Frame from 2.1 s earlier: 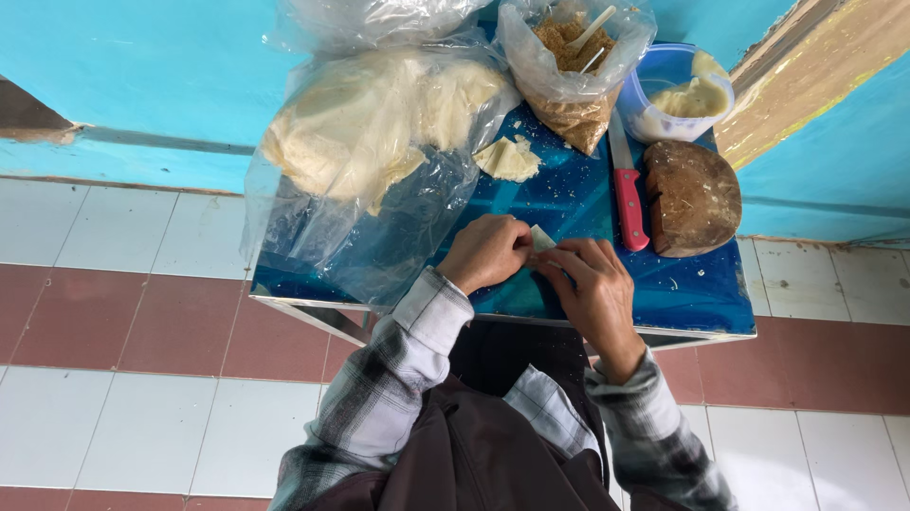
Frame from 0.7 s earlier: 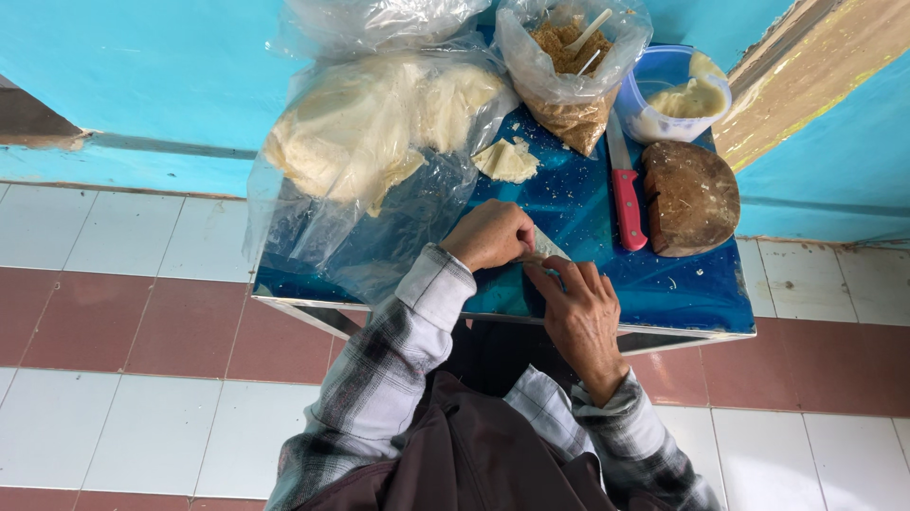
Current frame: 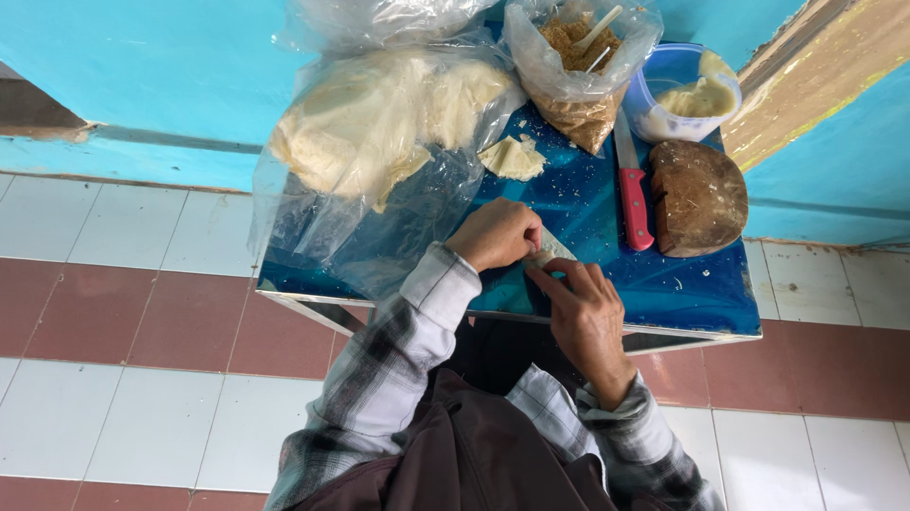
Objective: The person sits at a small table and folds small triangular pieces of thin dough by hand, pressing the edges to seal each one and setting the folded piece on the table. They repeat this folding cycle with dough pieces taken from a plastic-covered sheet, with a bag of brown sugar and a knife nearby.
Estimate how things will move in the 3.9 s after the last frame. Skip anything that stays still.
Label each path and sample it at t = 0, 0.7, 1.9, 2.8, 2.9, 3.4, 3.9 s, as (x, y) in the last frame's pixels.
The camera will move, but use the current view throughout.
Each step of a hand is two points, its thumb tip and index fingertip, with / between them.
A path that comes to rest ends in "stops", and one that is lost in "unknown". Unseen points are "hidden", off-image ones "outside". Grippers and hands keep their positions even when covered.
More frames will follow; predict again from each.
left hand: (531, 247)/(532, 247) (526, 241)/(527, 241) (542, 263)/(537, 250) (513, 275)/(513, 260) stops
right hand: (553, 289)/(531, 265) (546, 255)/(547, 242) (551, 251)/(553, 237) outside (559, 21)/(550, 7) (446, 173)/(449, 161) unknown

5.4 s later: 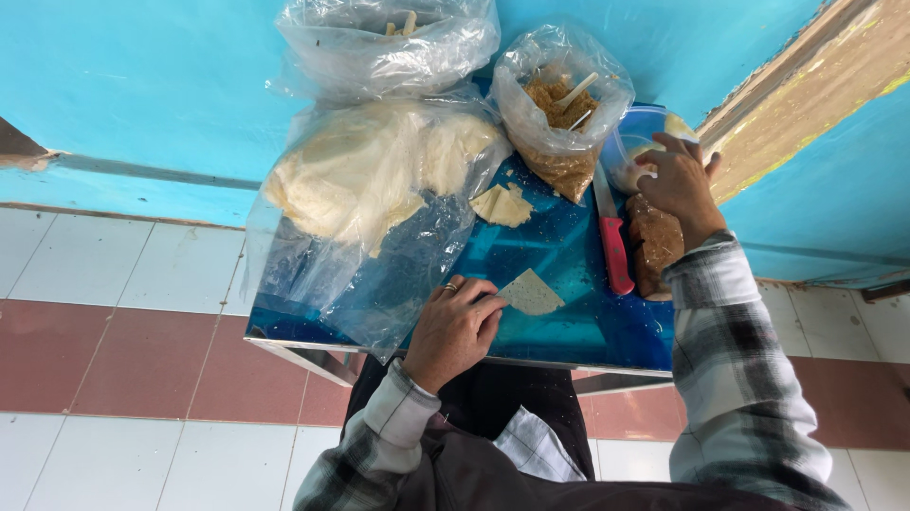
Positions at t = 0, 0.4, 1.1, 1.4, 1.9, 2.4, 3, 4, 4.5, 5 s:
right hand: (646, 183)/(638, 165) (660, 188)/(646, 169) (569, 298)/(529, 272) (588, 290)/(550, 269) (582, 275)/(553, 264) (572, 299)/(534, 281) (577, 123)/(591, 112) (590, 103)/(587, 99) (611, 108)/(605, 103) (623, 116)/(618, 111)

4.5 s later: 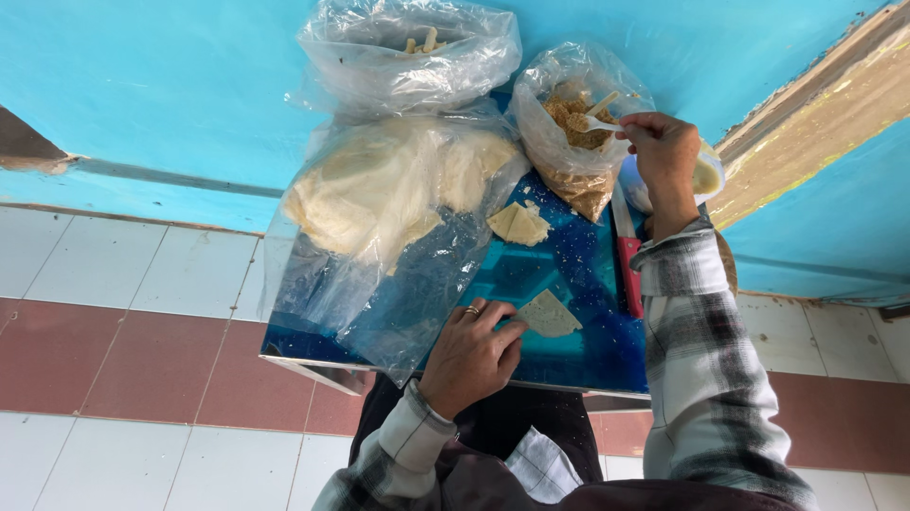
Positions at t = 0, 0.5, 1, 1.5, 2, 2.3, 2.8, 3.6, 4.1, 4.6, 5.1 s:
small white plastic spoon: (604, 125) (613, 129) (609, 133) (600, 128) (584, 129) (615, 128) (618, 131) (618, 200) (567, 318) (566, 321) (601, 263)
left hand: (516, 342)/(521, 330) (515, 342)/(520, 329) (515, 341)/(521, 328) (515, 342)/(521, 329) (515, 342)/(523, 328) (515, 341)/(521, 329) (514, 342)/(520, 328) (513, 338)/(518, 324) (512, 332)/(515, 322) (513, 335)/(515, 323) (511, 315)/(507, 308)
right hand: (630, 124)/(624, 119) (641, 133)/(636, 128) (636, 133)/(630, 128) (631, 126)/(625, 123) (607, 123)/(599, 119) (643, 132)/(638, 128) (648, 136)/(643, 131) (647, 209)/(640, 199) (603, 326)/(597, 315) (604, 337)/(591, 328) (646, 284)/(635, 277)

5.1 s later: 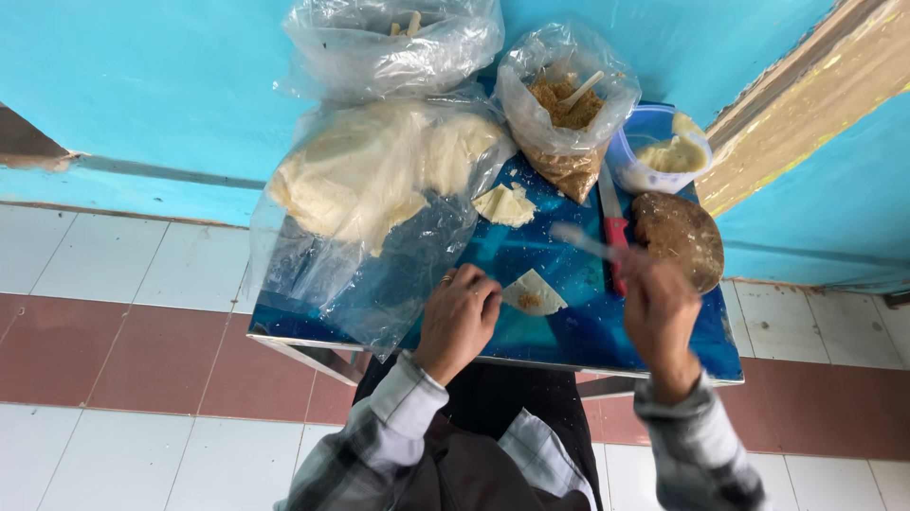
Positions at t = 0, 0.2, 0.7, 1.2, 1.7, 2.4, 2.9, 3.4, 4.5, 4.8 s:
small triangular dough wrapper: (532, 295) (532, 295) (534, 295) (534, 293) (534, 292) (533, 288) (534, 286) (531, 281) stops
small white plastic spoon: (586, 243) (599, 113) hidden hidden hidden hidden hidden hidden hidden hidden
left hand: (500, 298)/(496, 291) (505, 298)/(497, 294) (507, 294)/(499, 291) (516, 293)/(508, 290) (523, 305)/(525, 284) (526, 309)/(526, 299) (527, 296)/(529, 286) (530, 283)/(520, 268) (525, 284)/(522, 279) (526, 274)/(523, 274)
right hand: (632, 264)/(621, 257) (636, 141)/(620, 128) (568, 290)/(574, 286) (554, 301)/(564, 291) (539, 314)/(546, 288) (536, 316)/(539, 295) (534, 295)/(538, 286) (535, 305)/(537, 291) (531, 284)/(538, 275) (536, 289)/(540, 280)

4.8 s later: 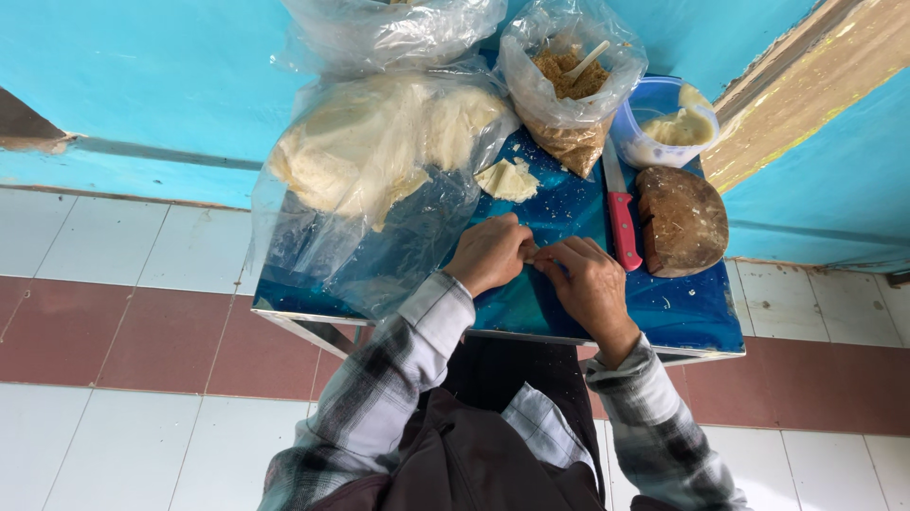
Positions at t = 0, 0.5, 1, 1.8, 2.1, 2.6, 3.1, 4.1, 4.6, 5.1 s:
small triangular dough wrapper: (530, 253) (535, 255) (535, 233) hidden hidden hidden hidden hidden hidden hidden
small triangular dough wrapper: hidden hidden hidden hidden (508, 185) (507, 183) (547, 227) (550, 287) (555, 298) (538, 310)
small triangular dough wrapper: hidden hidden hidden hidden hidden hidden (544, 228) (498, 217) stops
left hand: (528, 251)/(525, 252) (529, 247)/(527, 247) (509, 214)/(513, 213) (506, 226)/(512, 223) (485, 215)/(485, 198) (481, 207)/(488, 201) (536, 229)/(533, 214) (534, 281)/(535, 279) (522, 291)/(538, 284) (526, 298)/(529, 286)
right hand: (539, 265)/(542, 256) (540, 268)/(540, 249) (524, 256)/(541, 219) unknown

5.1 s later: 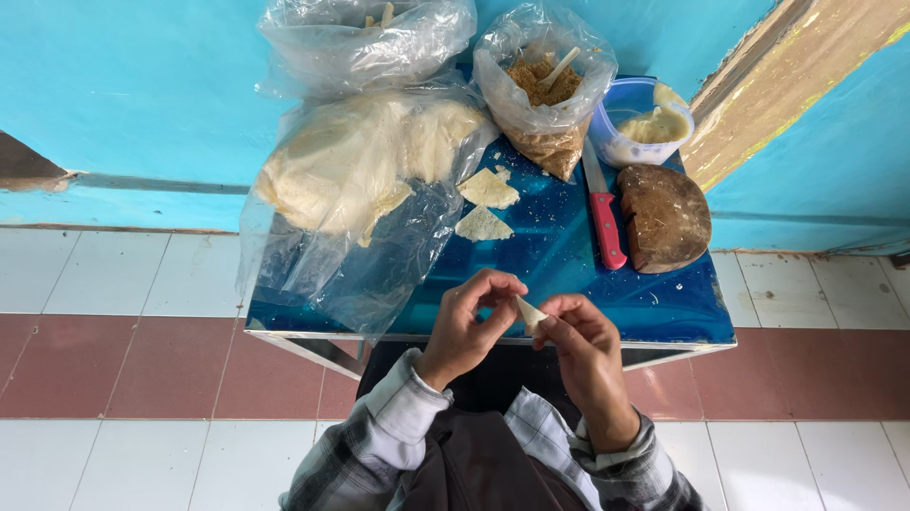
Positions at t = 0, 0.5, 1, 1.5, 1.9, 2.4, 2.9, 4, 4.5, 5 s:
small triangular dough wrapper: (529, 314) (527, 316) (521, 310) (540, 326) (532, 271) (531, 312) (535, 325) (519, 275) (524, 283) (524, 283)
left hand: (515, 303)/(518, 291) (503, 303)/(508, 291) (504, 308)/(519, 302) (511, 327)/(525, 310) (481, 279)/(491, 270) (524, 325)/(535, 306) (521, 329)/(529, 318) (510, 283)/(508, 253) (511, 305)/(504, 293) (512, 303)/(505, 300)
right hand: (554, 314)/(551, 303) (557, 310)/(550, 305) (550, 332)/(548, 311) (570, 322)/(563, 316) (511, 281)/(517, 270) (570, 303)/(566, 296) (573, 327)/(569, 311) (531, 282)/(533, 263) (638, 180)/(646, 156) (642, 163)/(643, 144)

